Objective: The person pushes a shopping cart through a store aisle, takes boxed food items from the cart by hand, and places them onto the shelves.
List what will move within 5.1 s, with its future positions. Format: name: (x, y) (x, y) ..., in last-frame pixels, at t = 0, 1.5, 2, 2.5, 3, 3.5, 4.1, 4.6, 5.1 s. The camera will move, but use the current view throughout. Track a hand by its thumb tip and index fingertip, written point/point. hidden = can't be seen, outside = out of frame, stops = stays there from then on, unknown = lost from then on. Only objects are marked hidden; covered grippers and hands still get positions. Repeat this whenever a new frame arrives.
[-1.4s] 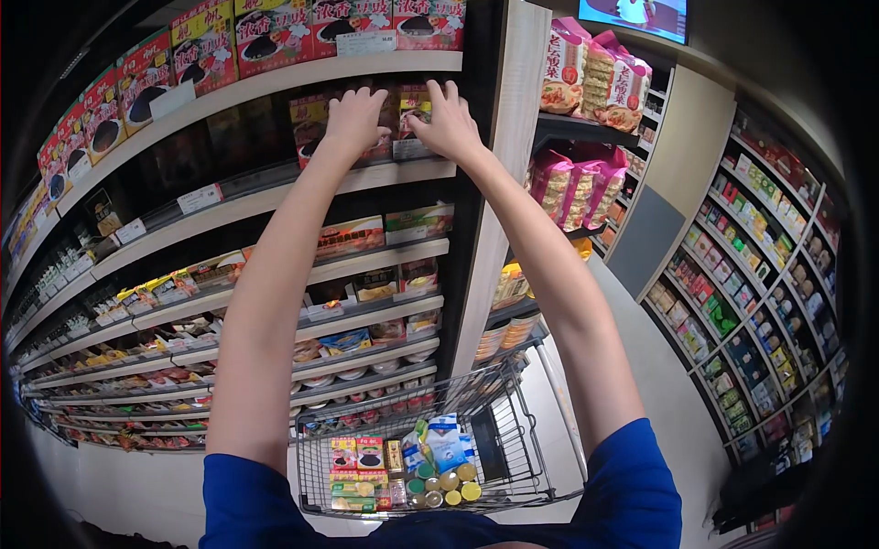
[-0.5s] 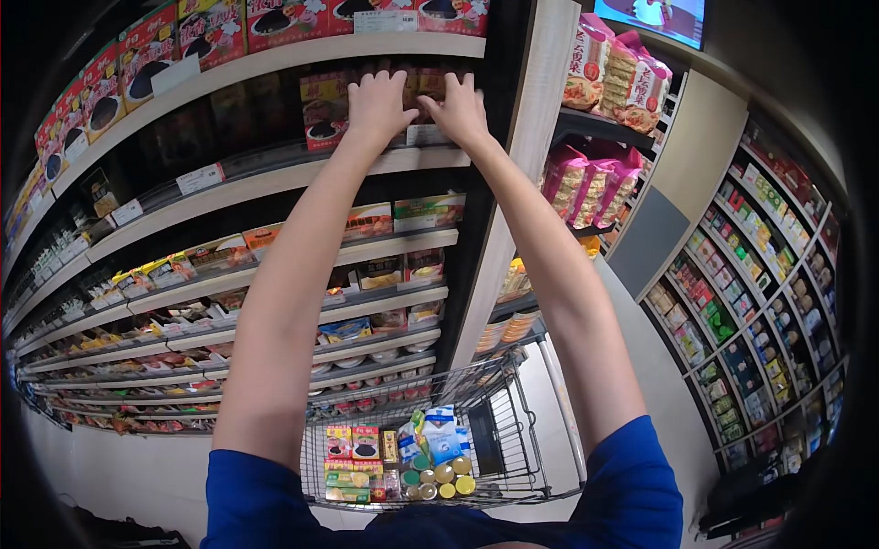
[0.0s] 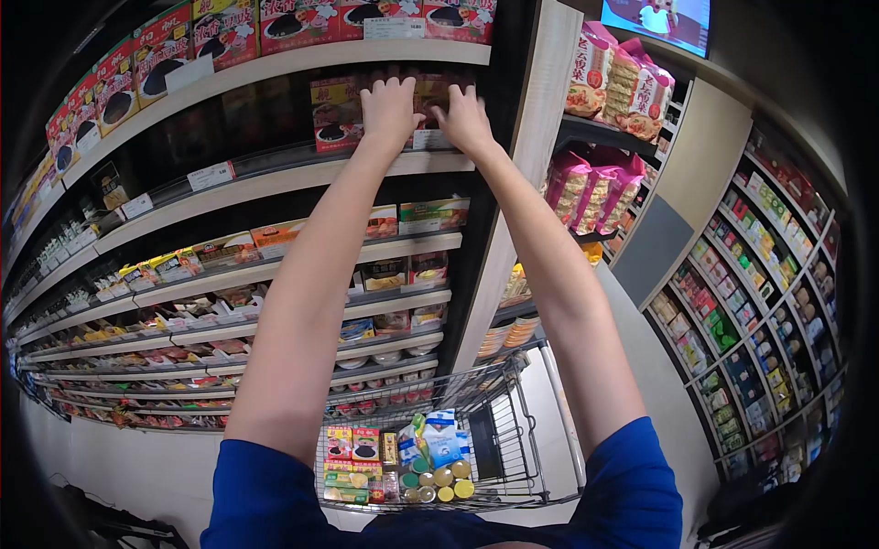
red and yellow black bean box: (338, 442) (338, 442) (338, 442) (337, 437) (345, 453) (336, 439) (348, 447) (372, 459) (359, 474)
left hand: (419, 119)/(406, 86) (384, 509)/(376, 505) (367, 486)/(363, 485) (344, 447)/(334, 441) (343, 455)/(335, 460) (337, 457)/(325, 455) (337, 463)/(327, 459) (362, 479)/(355, 477) (344, 486)/(349, 482)
right hand: (432, 109)/(451, 94) (422, 508)/(423, 498) (414, 500)/(418, 499) (387, 467)/(389, 469) (390, 475)/(392, 475) (388, 494)/(392, 492) (365, 455)/(366, 455) (392, 473)/(389, 467) (382, 487)/(379, 480)

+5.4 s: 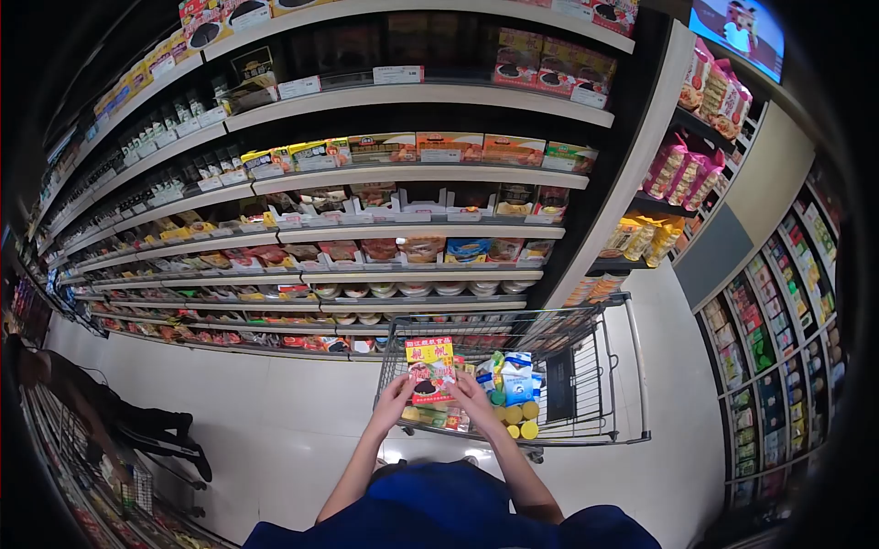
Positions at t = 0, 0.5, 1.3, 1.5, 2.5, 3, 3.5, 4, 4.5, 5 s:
red and yellow black bean box: (430, 369) (370, 332) (435, 349) (447, 344) (451, 338) (506, 256) (539, 60) (519, 56) (516, 66) (515, 69)
left hand: (413, 380)/(416, 377) (334, 341)/(341, 337) (425, 356)/(419, 341) (440, 352)/(435, 338) (423, 337)/(422, 324) (470, 253)/(466, 238) (523, 67)/(513, 36) (501, 68)/(502, 36) (499, 77)/(496, 49) (504, 84)/(493, 61)
right hand: (450, 388)/(449, 374) (368, 348)/(372, 337) (456, 359)/(460, 346) (470, 355)/(477, 339) (446, 336)/(459, 329) (499, 258)/(510, 249) (549, 64)/(563, 58) (535, 57)/(549, 55) (533, 66)/(548, 63) (526, 74)/(548, 61)

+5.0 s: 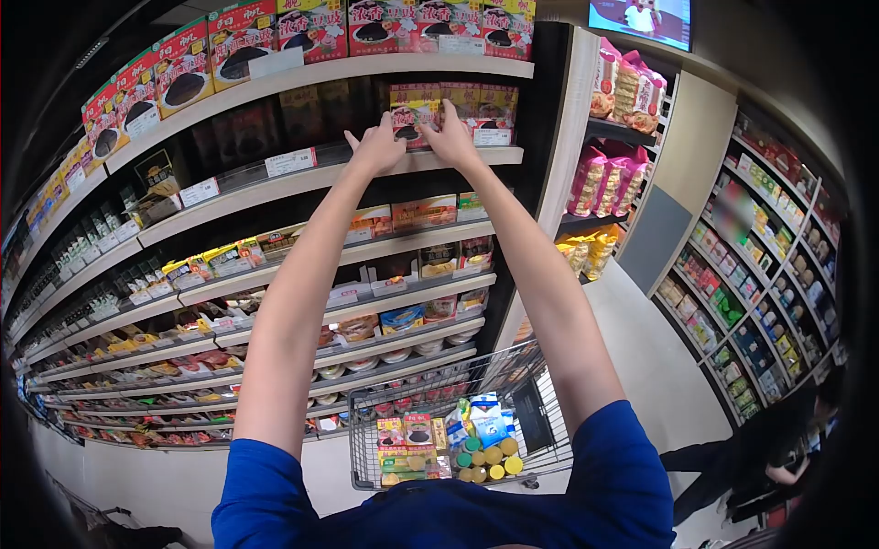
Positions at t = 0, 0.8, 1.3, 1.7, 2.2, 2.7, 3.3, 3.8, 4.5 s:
red and yellow black bean box: (389, 431) (389, 431) (389, 431) (390, 438) (392, 439) (389, 437) (390, 462) (407, 461) (480, 145)
left hand: (401, 143)/(386, 118) (371, 327)/(371, 316) (384, 444)/(384, 442) (384, 439)/(379, 443) (392, 434)/(390, 438) (382, 429)/(375, 434) (381, 473)/(380, 471) (399, 463)/(396, 458) (446, 162)/(445, 139)
right hand: (422, 126)/(445, 104) (432, 300)/(446, 274) (408, 431)/(410, 427) (395, 437)/(394, 436) (400, 438)/(398, 434) (398, 434)/(398, 431) (404, 471)/(405, 470) (416, 464)/(419, 462) (471, 167)/(493, 150)

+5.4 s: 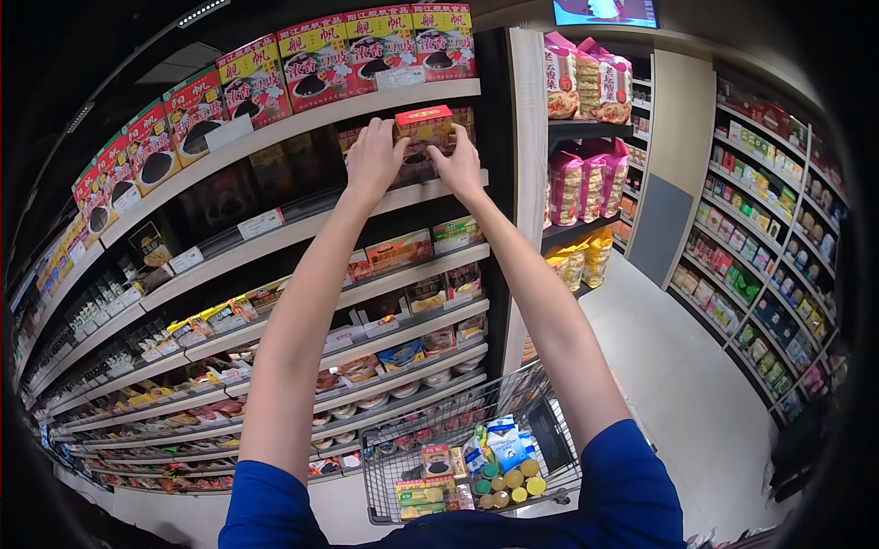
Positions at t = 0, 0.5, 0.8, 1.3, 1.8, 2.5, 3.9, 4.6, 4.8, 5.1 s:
red and yellow black bean box: (423, 132) (415, 147) (414, 151) (414, 158) stops
left hand: (403, 143)/(393, 125) (379, 148)/(387, 117) (374, 153)/(386, 121) (376, 179)/(388, 142) (394, 487)/(395, 475) (411, 517)/(407, 514) (412, 496)/(407, 500) (414, 501)/(408, 500) (416, 502)/(413, 500) (420, 498)/(413, 493)
right hand: (431, 147)/(451, 126) (423, 164)/(446, 138) (422, 171)/(446, 133) (435, 188)/(449, 160) (464, 456)/(467, 448) (448, 506)/(454, 505) (436, 495)/(435, 499) stops

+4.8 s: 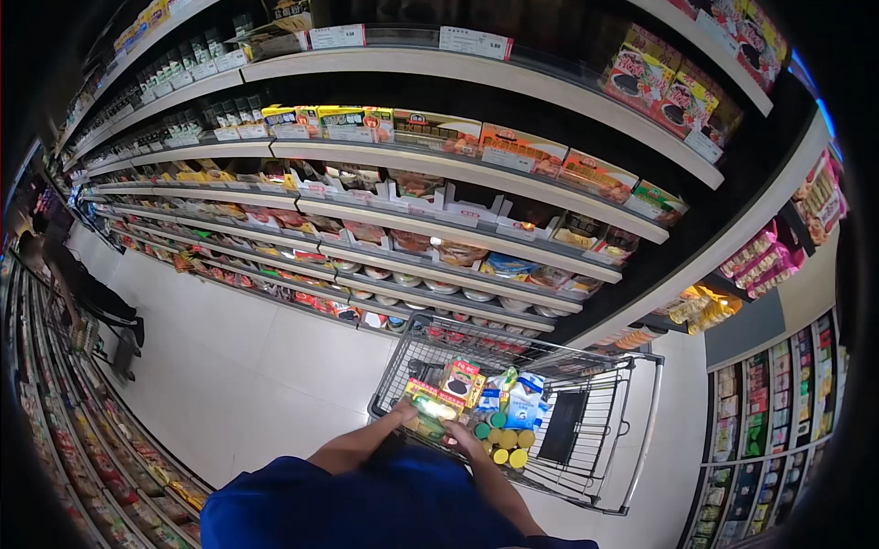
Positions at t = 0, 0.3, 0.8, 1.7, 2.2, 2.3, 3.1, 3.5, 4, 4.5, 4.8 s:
green and yellow soup box: (434, 408) (434, 406) (433, 405) (432, 408) (432, 408) (432, 408) (446, 382) (495, 313) (453, 380) (433, 411) (431, 410)
left hand: (418, 410)/(415, 404) (422, 406)/(418, 396) (412, 408)/(410, 397) (422, 409)/(418, 400) (415, 412)/(414, 407) (414, 414)/(414, 409) (430, 377)/(423, 369) (452, 304)/(452, 287) (433, 361)/(435, 366) (415, 396)/(411, 400) (416, 401)/(416, 395)
right hand: (443, 422)/(440, 422) (438, 421)/(438, 420) (439, 419)/(443, 418) (438, 423)/(440, 419) (447, 421)/(445, 421) (441, 424)/(441, 426) (453, 403)/(458, 401) (528, 355)/(528, 342) (469, 390)/(478, 381) (447, 416)/(458, 409) (438, 415)/(456, 409)

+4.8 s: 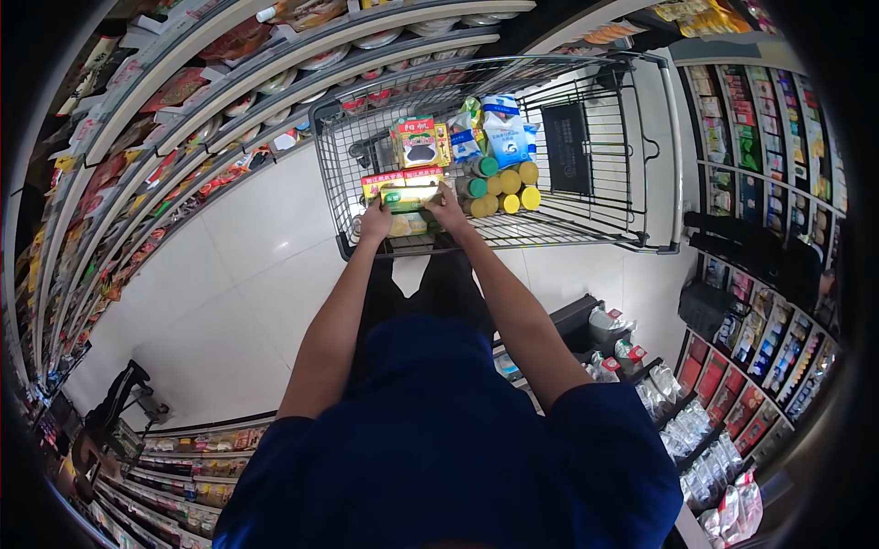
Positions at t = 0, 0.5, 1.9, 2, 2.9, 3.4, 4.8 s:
green and yellow soup box: (409, 198) (407, 200) (375, 147) stops
green and yellow soup box: (409, 225) (408, 222) (356, 150) (358, 149) (359, 157) stops
red black bean box with green top: (418, 144) (418, 144) (418, 144) (418, 144) (417, 147) (399, 187) (355, 255)
left hand: (386, 203)/(382, 194) (389, 210)/(384, 201) (371, 156)/(364, 136) (373, 156)/(363, 141) (407, 168)/(397, 152) (376, 211)/(366, 181) (337, 292)/(314, 262)
right hand: (422, 203)/(436, 181) (420, 195)/(440, 187) (380, 154)/(374, 154) (384, 152)/(377, 152) (428, 155)/(440, 142) (399, 215)/(408, 199) (372, 265)/(370, 240)

